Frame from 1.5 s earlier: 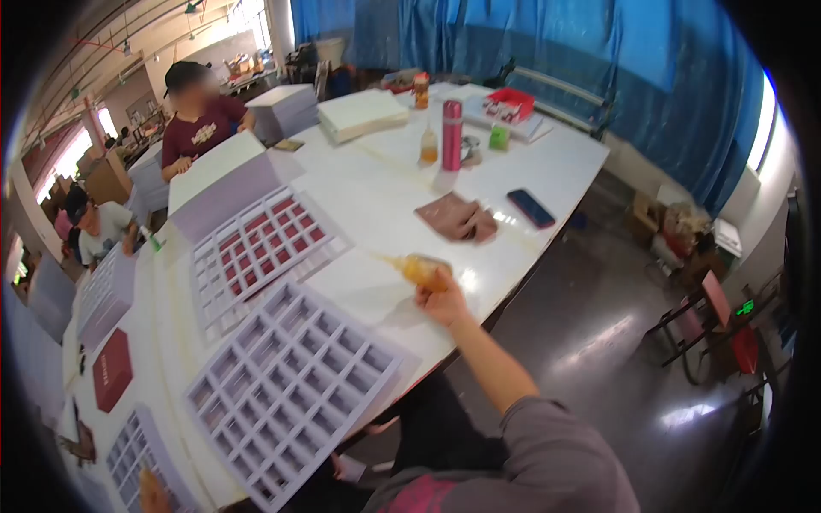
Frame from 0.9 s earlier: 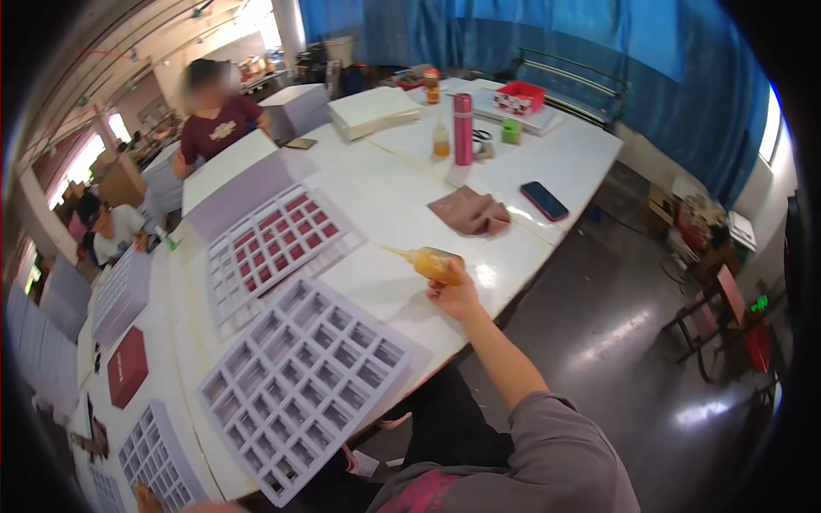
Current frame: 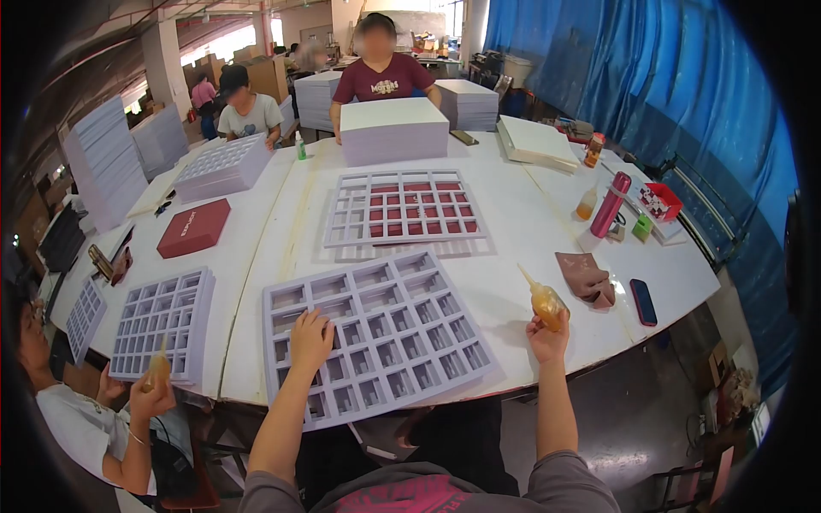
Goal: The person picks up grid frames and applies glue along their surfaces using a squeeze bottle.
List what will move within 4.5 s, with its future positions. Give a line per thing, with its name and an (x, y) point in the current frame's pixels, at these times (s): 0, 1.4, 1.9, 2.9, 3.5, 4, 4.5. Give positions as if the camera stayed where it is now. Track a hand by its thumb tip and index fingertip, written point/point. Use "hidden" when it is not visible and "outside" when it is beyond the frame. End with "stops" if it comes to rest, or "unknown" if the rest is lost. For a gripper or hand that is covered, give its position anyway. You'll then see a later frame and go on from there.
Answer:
left hand: (330, 326)/(327, 321) (328, 324)/(325, 313) outside (341, 314)/(324, 301) (342, 323)/(336, 315) (321, 313)/(321, 308) (274, 348)/(262, 334)

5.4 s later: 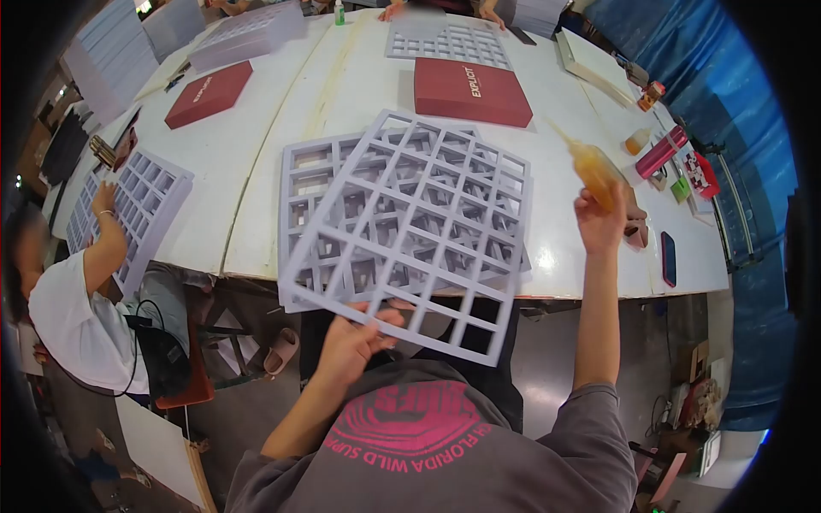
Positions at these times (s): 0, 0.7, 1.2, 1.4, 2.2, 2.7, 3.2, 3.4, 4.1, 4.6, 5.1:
squeeze bottle of amber glue: (595, 172) (481, 135) (459, 190) (436, 233) (549, 180) (539, 203) (465, 303) (450, 318) (581, 221) (511, 319) (589, 261)
pale lavender grid frame: (413, 228) (447, 255) (446, 257) (446, 258) (436, 250) (431, 251) (435, 252) (431, 249) (422, 231) stops
left hand: (372, 321)/(369, 304) (406, 362)/(412, 344) unknown
right hand: (618, 185)/(601, 174) (481, 131)/(499, 132) (466, 188)/(477, 183) (442, 234)/(453, 222) (557, 177)/(564, 183) (548, 203)/(552, 204) (472, 308)/(485, 287) (474, 313)/(468, 300) (589, 222)/(594, 225) (518, 323)/(528, 305) (601, 266)/(595, 264)

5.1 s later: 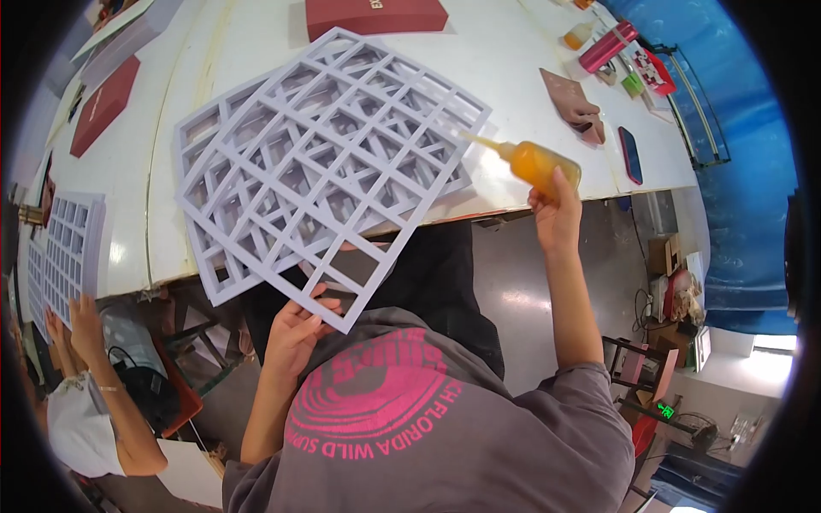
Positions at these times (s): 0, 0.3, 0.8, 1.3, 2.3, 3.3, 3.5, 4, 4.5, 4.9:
squeeze bottle of amber glue: (541, 167) (554, 142) (491, 254) (440, 282) (218, 125) (270, 113) (254, 115) (275, 234) (276, 265) (303, 144)
pale lavender grid frame: (336, 164) (335, 163) (331, 173) (309, 188) (273, 205) (272, 223) (268, 227) (255, 232) (255, 235) (243, 240)
left hand: (318, 318)/(321, 288) (299, 310)/(304, 281) (299, 305)/(305, 278) (280, 316)/(296, 291) (224, 335)/(234, 321) (219, 339)/(220, 327) (237, 339)/(233, 324) (258, 351)/(242, 320) (261, 352)/(259, 327) (232, 344)/(226, 323)
right hand: (557, 171)/(550, 169) (566, 143)/(569, 147) (503, 257)/(509, 235) (471, 277)/(442, 271) (211, 128)/(236, 107) (272, 106)/(284, 104) (253, 109)/(271, 101) (275, 232)/(283, 201) (278, 271)/(285, 232) (308, 141)/(317, 132)

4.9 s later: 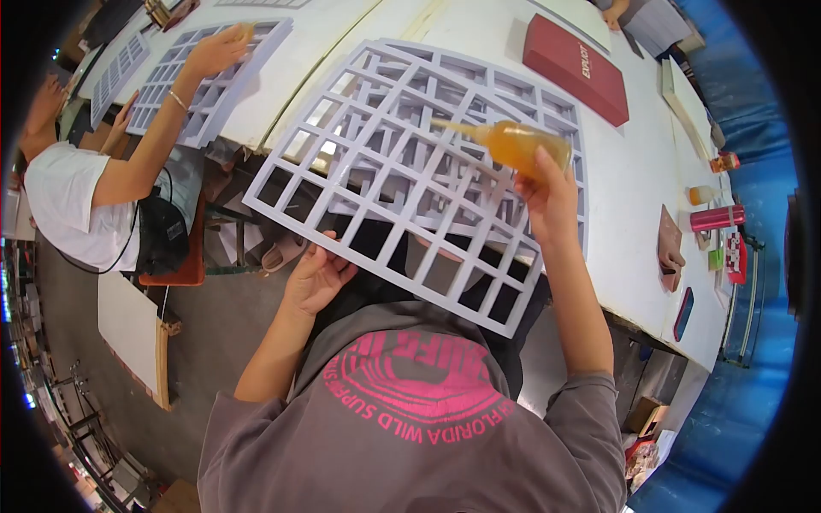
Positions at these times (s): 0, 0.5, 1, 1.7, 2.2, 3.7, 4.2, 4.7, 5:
squeeze bottle of amber glue: (526, 149) (536, 159) (530, 222) (559, 245) (608, 233) (590, 299) (559, 328) (642, 247) (654, 259)
pale lavender grid frame: (405, 177) (407, 175) (417, 170) (419, 171) (426, 169) (426, 174) (427, 173) (448, 174) (569, 88)
left hand: (322, 255)/(329, 233) (344, 269)/(356, 248) (332, 248)/(349, 235) (348, 257)/(366, 243) (341, 247)/(359, 234) (332, 242)/(351, 228) (321, 229)/(337, 211) (333, 230)/(339, 207) (483, 119)/(489, 103)
right hand: (540, 152)/(536, 147) (545, 163)/(551, 157) (550, 225)/(543, 211) (570, 250)/(576, 235) (620, 242)/(615, 233) (600, 307)/(601, 291) (581, 333)/(572, 312) (655, 263)/(642, 242) (658, 277)/(650, 249)

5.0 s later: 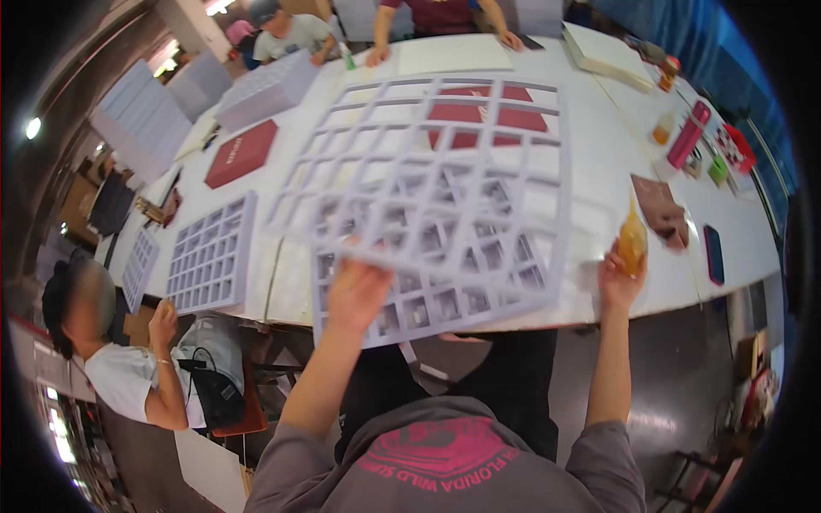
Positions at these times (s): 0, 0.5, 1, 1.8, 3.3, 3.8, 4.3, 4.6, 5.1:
squeeze bottle of amber glue: (631, 242) (628, 237) (626, 236) (623, 238) (624, 239) (626, 241) (622, 242) (628, 221) (504, 185)
pale lavender grid frame: (423, 177) (466, 132) (429, 63) stops
pale lavender grid frame: (426, 250) (426, 250) (426, 250) (426, 250) (426, 250) (426, 250) (419, 238) (448, 269) (463, 292)
left hand: (357, 259)/(359, 242) (459, 168)/(462, 168) (522, 243)/(527, 233) outside (276, 512)/outside (328, 284)/(309, 270) (312, 293)/(313, 289) (379, 356)/(393, 357) (418, 381)/(435, 385)
right hand: (645, 256)/(623, 236) (644, 248)/(622, 232) (643, 247)/(619, 232) (640, 249)/(617, 234) (641, 251)/(617, 234) (642, 251)/(619, 235) (641, 250)/(620, 234) (643, 231)/(621, 214) (505, 188)/(525, 173)

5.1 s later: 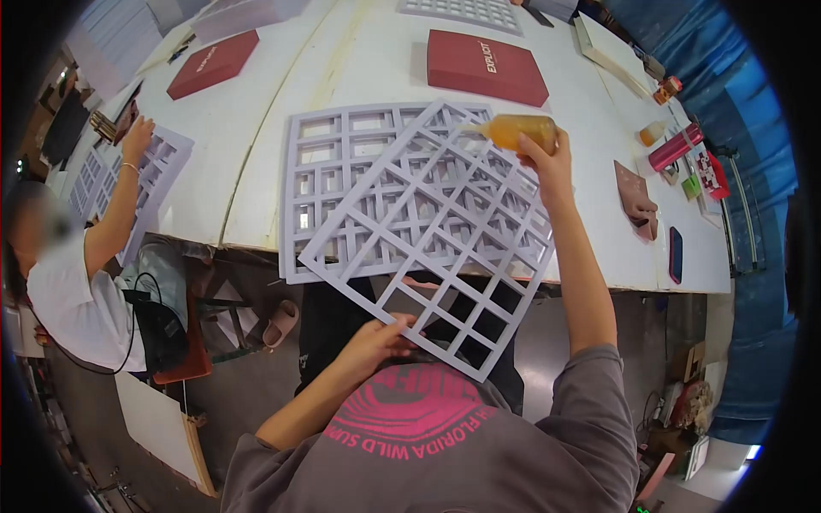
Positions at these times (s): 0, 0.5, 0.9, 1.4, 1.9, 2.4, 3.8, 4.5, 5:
squeeze bottle of amber glue: (521, 132) (495, 108) (473, 140) (392, 238) (537, 164) (546, 164) (437, 283) (575, 186) (497, 295)
pale lavender grid frame: (436, 233) (440, 229) (436, 230) (437, 233) (423, 224) (426, 218) (432, 214) (419, 206) (412, 213)
left hand: (404, 321)/(418, 327) (401, 318)/(414, 328) (402, 318)/(414, 326) (410, 328)/(417, 327) (378, 307)/(395, 307) (398, 319)/(408, 318) (403, 326)/(412, 314) (391, 327)/(400, 312) (400, 334)/(406, 315)
right hand: (525, 134)/(540, 127) (495, 103)/(513, 109) (479, 137)/(489, 137) (396, 240)/(412, 218) (546, 165)/(547, 168) (552, 163)/(557, 166) (458, 282)/(456, 262) (581, 187)/(585, 192) (505, 299)/(513, 281)

